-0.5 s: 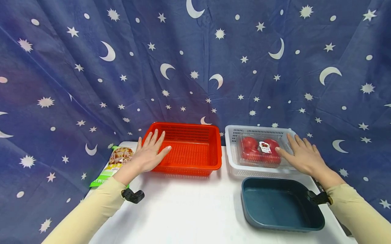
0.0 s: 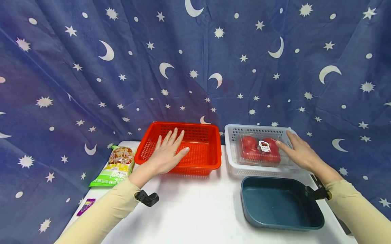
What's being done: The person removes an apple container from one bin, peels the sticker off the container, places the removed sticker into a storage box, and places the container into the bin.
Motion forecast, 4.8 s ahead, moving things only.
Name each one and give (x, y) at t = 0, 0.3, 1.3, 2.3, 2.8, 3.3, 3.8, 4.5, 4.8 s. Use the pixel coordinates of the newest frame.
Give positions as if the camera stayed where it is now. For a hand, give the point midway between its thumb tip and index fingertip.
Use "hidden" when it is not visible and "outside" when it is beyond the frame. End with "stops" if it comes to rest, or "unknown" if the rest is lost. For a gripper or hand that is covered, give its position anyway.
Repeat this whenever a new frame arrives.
left hand: (186, 140) (196, 142) (236, 162) stops
right hand: (282, 136) (282, 135) (281, 134) (284, 140) (287, 140) (287, 143) (285, 145) stops

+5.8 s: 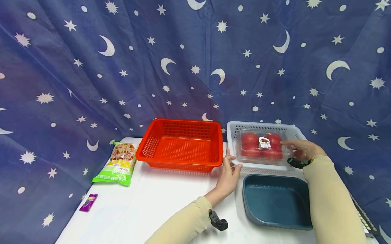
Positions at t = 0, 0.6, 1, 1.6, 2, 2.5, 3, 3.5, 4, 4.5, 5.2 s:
clear plastic container of red apples: (261, 146) (261, 144) (261, 144) (264, 142) (269, 136) (273, 132) (273, 131) (260, 133) (247, 141) (240, 147) (229, 157)
white sticker with fruit picture: (265, 143) (261, 140) (261, 140) (264, 138) (270, 132) (275, 127) (275, 126) (262, 130) (249, 138) (243, 143) (230, 153)
left hand: (238, 162) (238, 162) (238, 162) (238, 162) (238, 162) (239, 161) (235, 148) (219, 131) (215, 136) (209, 141) (198, 149)
right hand: (286, 143) (279, 139) (279, 139) (284, 139) (290, 134) (295, 130) (296, 128) (282, 128) (270, 135) (263, 140) (252, 150)

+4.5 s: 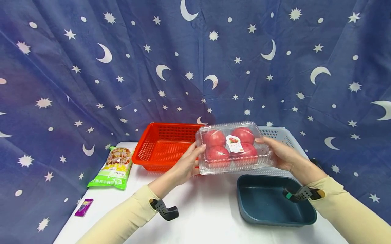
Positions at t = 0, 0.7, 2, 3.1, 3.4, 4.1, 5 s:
clear plastic container of red apples: (232, 147) (222, 157) (197, 190) (190, 203) stops
white sticker with fruit picture: (235, 144) (223, 153) (198, 188) (192, 202) stops
left hand: (202, 142) (193, 150) (167, 183) (162, 195) stops
right hand: (254, 140) (244, 150) (223, 180) (213, 199) stops

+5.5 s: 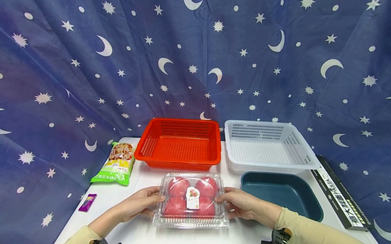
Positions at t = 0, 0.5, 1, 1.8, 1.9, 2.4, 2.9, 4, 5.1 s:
left hand: (162, 192) (162, 188) (165, 199) (166, 201) stops
right hand: (216, 195) (218, 195) (218, 189) (214, 171) (210, 171) (193, 185) (189, 187) stops

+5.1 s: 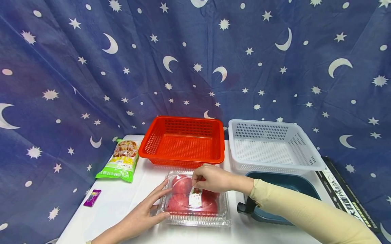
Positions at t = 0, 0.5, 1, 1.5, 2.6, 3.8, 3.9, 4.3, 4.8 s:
white sticker with fruit picture: (195, 197) (196, 197) (198, 184) (207, 181) (266, 199) stops
right hand: (194, 188) (196, 186) (198, 177) (205, 174) (263, 194) (261, 190) (261, 190) (258, 182) (239, 171)

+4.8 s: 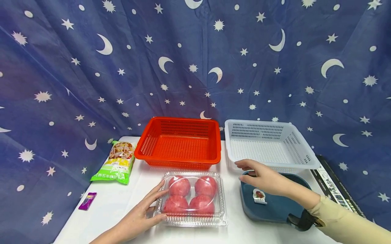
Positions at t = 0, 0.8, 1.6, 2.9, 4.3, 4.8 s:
left hand: (167, 201) (168, 201) (167, 202) (164, 202) (153, 181) (142, 155)
right hand: (235, 171) (222, 192) (216, 198) (213, 193) (215, 196) (215, 195)

